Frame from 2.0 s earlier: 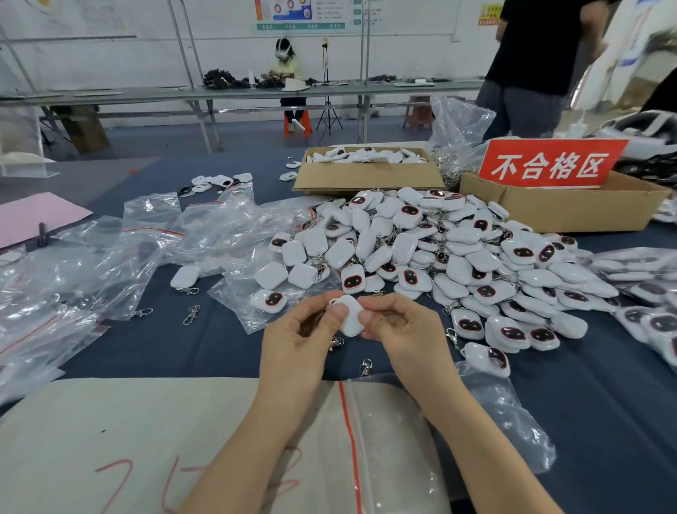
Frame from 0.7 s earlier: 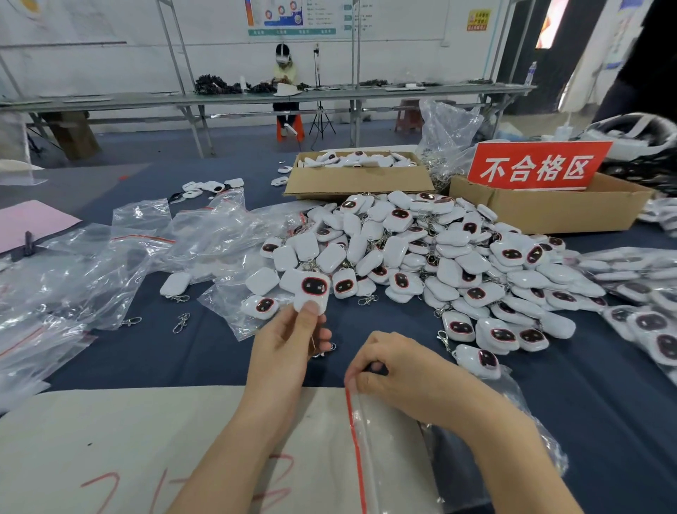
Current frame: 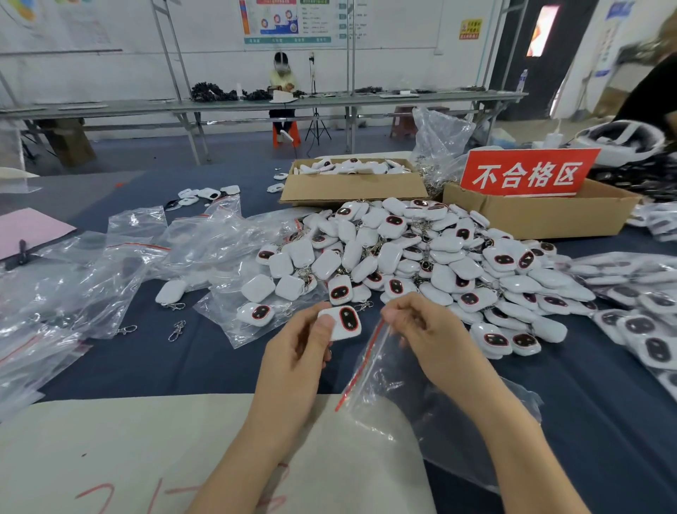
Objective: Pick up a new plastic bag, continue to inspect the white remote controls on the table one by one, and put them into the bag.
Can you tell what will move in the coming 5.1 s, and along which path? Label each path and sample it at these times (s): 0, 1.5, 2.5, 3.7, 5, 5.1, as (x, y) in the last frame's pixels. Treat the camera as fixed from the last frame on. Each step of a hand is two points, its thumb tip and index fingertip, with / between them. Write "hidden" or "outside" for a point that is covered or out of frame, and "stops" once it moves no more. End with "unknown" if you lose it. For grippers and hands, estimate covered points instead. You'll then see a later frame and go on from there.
clear zip bag with red strip: (428, 408) (434, 400) (399, 432) stops
white keychain remote: (340, 322) (417, 417) (426, 448) stops
white keychain remote: (255, 314) (255, 314) (273, 329) (336, 330) (340, 325) (340, 324)
left hand: (325, 316)/(342, 309) (362, 357)/(383, 315) (293, 330)/(259, 305) (332, 323)/(342, 318) (339, 338)/(343, 309) (339, 336)/(343, 309)
right hand: (387, 310)/(382, 317) (377, 311)/(366, 312) (351, 336)/(341, 338) (348, 329)/(342, 318) (355, 320)/(349, 315) (354, 319)/(349, 313)

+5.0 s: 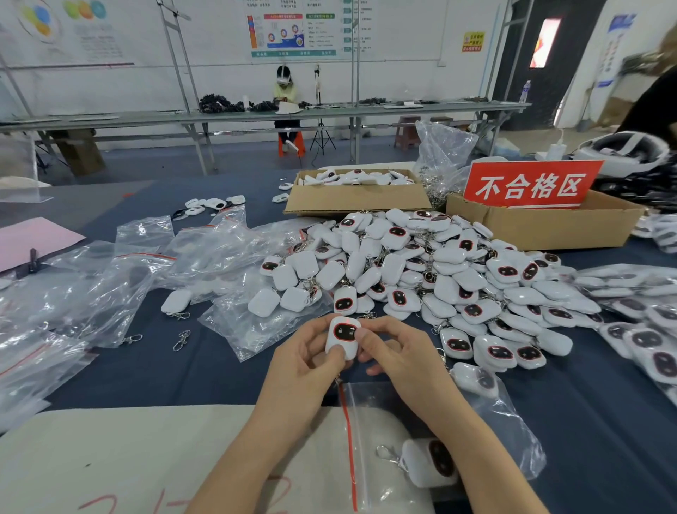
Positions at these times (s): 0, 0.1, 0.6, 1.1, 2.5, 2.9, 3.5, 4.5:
clear zip bag with red strip: (404, 445) (404, 445) (404, 445) (404, 445) (404, 445) (404, 445) (404, 445) (411, 467)
white keychain remote: (343, 337) (343, 336) (347, 330) (346, 330) (328, 341) (341, 333) (345, 329) (312, 340)
left hand: (342, 350)/(346, 321) (342, 348)/(346, 320) (341, 330)/(345, 325) (339, 338)/(346, 326) (312, 322)/(340, 338) (337, 329)/(339, 330) (338, 340)/(346, 313) (305, 348)/(314, 323)
right hand: (358, 332)/(352, 327) (357, 331)/(352, 325) (355, 339)/(357, 324) (353, 338)/(353, 334) (334, 345)/(330, 320) (349, 335)/(340, 312) (371, 325)/(350, 304) (341, 420)/(341, 400)

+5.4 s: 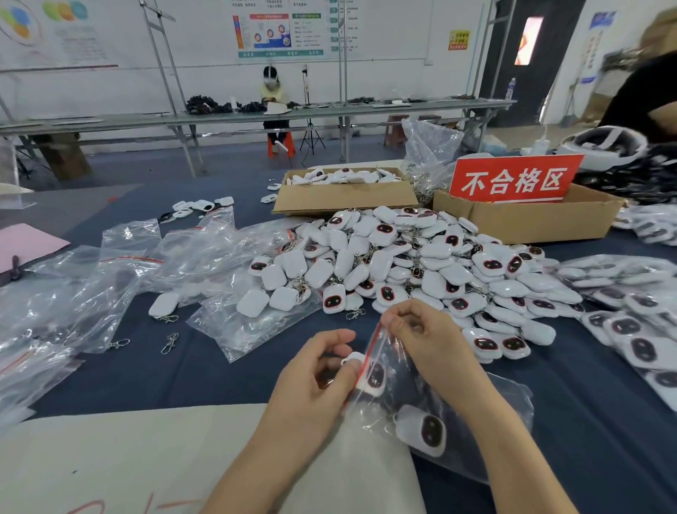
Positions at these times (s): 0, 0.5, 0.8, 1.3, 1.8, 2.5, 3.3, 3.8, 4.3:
clear zip bag with red strip: (423, 408) (427, 407) (422, 408) (411, 420) (390, 431) stops
white keychain remote: (422, 430) (446, 439) (449, 442) (457, 445) (456, 440) (456, 440) hidden hidden hidden
white keychain remote: (365, 374) (398, 416) (402, 431) (416, 440) (415, 450) stops
white keychain remote: (391, 295) (391, 295) (391, 295) (391, 295) (391, 295) (351, 325) (325, 343) (329, 341) (327, 336)
left hand: (357, 364)/(360, 339) (366, 377)/(382, 334) (360, 385)/(378, 331) (318, 345)/(337, 327) (305, 345)/(324, 329) (325, 333)/(334, 324) (319, 336)/(330, 342) (325, 333)/(339, 322) (331, 348)/(338, 319)
right hand: (384, 313)/(382, 317) (375, 320)/(371, 318) (369, 320)/(363, 320) (350, 346)/(347, 341) (386, 313)/(391, 281) (350, 323)/(357, 315) (332, 339)/(331, 333) (336, 333)/(333, 331) (337, 334)/(334, 329)

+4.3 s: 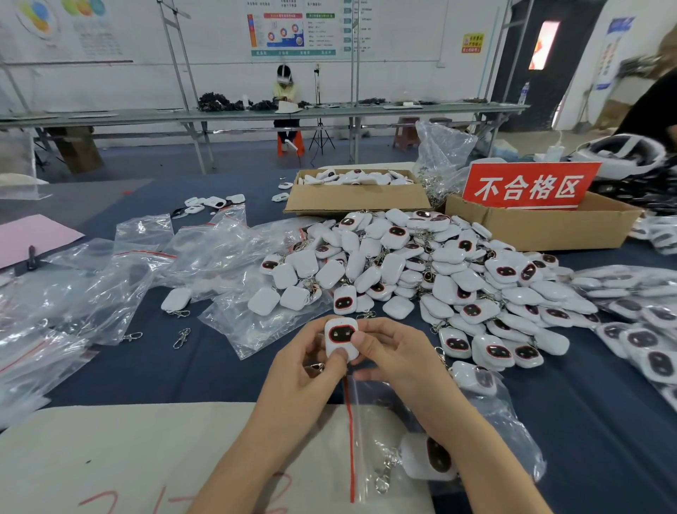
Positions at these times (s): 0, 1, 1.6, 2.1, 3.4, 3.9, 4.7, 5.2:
clear zip bag with red strip: (407, 437) (407, 437) (407, 437) (407, 437) (407, 437) (407, 437) (411, 436) (425, 411)
white keychain remote: (428, 456) (428, 456) (428, 456) (428, 456) (428, 456) (428, 456) (428, 456) (420, 431)
white keychain remote: (342, 338) (346, 335) (345, 332) (335, 338) (344, 348) (345, 345) (312, 340) (356, 363)
left hand: (345, 350)/(353, 321) (337, 338)/(346, 327) (338, 339)/(341, 327) (321, 325)/(341, 318) (343, 334)/(350, 321) (355, 340)/(356, 320) (320, 334)/(326, 322) (352, 361)/(348, 339)
right hand: (351, 336)/(348, 330) (349, 335)/(343, 327) (352, 333)/(340, 313) (345, 332)/(330, 316) (352, 335)/(351, 329) (355, 330)/(353, 325) (351, 360)/(337, 359) (386, 325)/(373, 317)

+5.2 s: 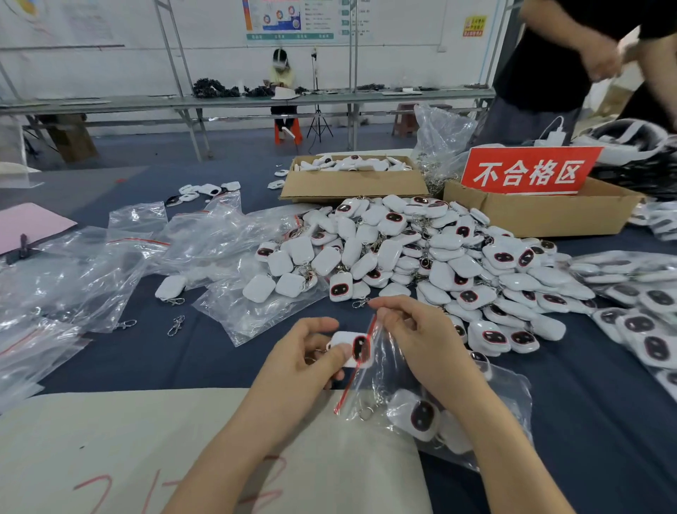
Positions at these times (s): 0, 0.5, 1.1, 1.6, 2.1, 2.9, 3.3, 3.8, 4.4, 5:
clear zip bag with red strip: (418, 394) (426, 397) (394, 407) stops
white keychain remote: (414, 414) (411, 413) (412, 436) stops
white keychain remote: (351, 349) (407, 376) (410, 393) stops
white keychain remote: (456, 330) (456, 330) (434, 330) (418, 330) (404, 318) (329, 318) (328, 321) (330, 321) (332, 318) (333, 315)
left hand: (346, 346)/(342, 324) (377, 348)/(381, 319) (311, 326)/(326, 313) (314, 324)/(330, 313) (316, 321)/(332, 312) (325, 314)/(339, 307) (325, 315)/(334, 321) (327, 316)/(339, 315) (335, 323)/(341, 308) (339, 322)/(344, 302)
right hand: (381, 310)/(368, 302) (372, 314)/(362, 306) (431, 310)/(431, 288) (402, 321)/(389, 299) (380, 315)/(398, 275) (337, 315)/(323, 305) (336, 314)/(323, 302) (338, 313)/(327, 304) (344, 311)/(333, 304) (348, 312)/(336, 301)

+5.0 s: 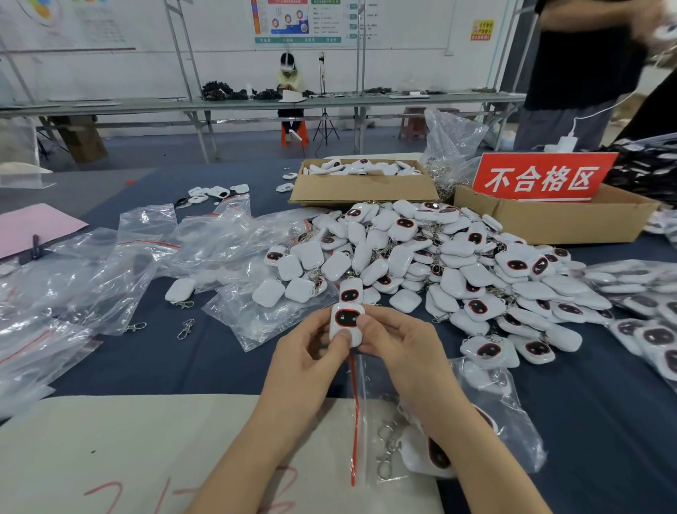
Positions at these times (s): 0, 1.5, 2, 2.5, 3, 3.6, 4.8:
clear zip bag with red strip: (408, 423) (408, 423) (408, 423) (408, 423) (408, 423) (415, 418) (422, 409)
white keychain remote: (347, 323) (345, 327) (336, 333) (352, 322) (328, 323) (330, 359) (360, 379)
left hand: (351, 330)/(357, 309) (330, 317)/(343, 312) (320, 311)/(344, 329) (334, 319)/(342, 312) (307, 306)/(325, 312) (318, 363)/(328, 348) (344, 384)/(358, 354)
right hand: (360, 319)/(348, 308) (356, 329)/(341, 305) (333, 341)/(329, 312) (361, 330)/(349, 305) (375, 311)/(367, 285) (364, 349)/(356, 352) (375, 337)/(361, 336)

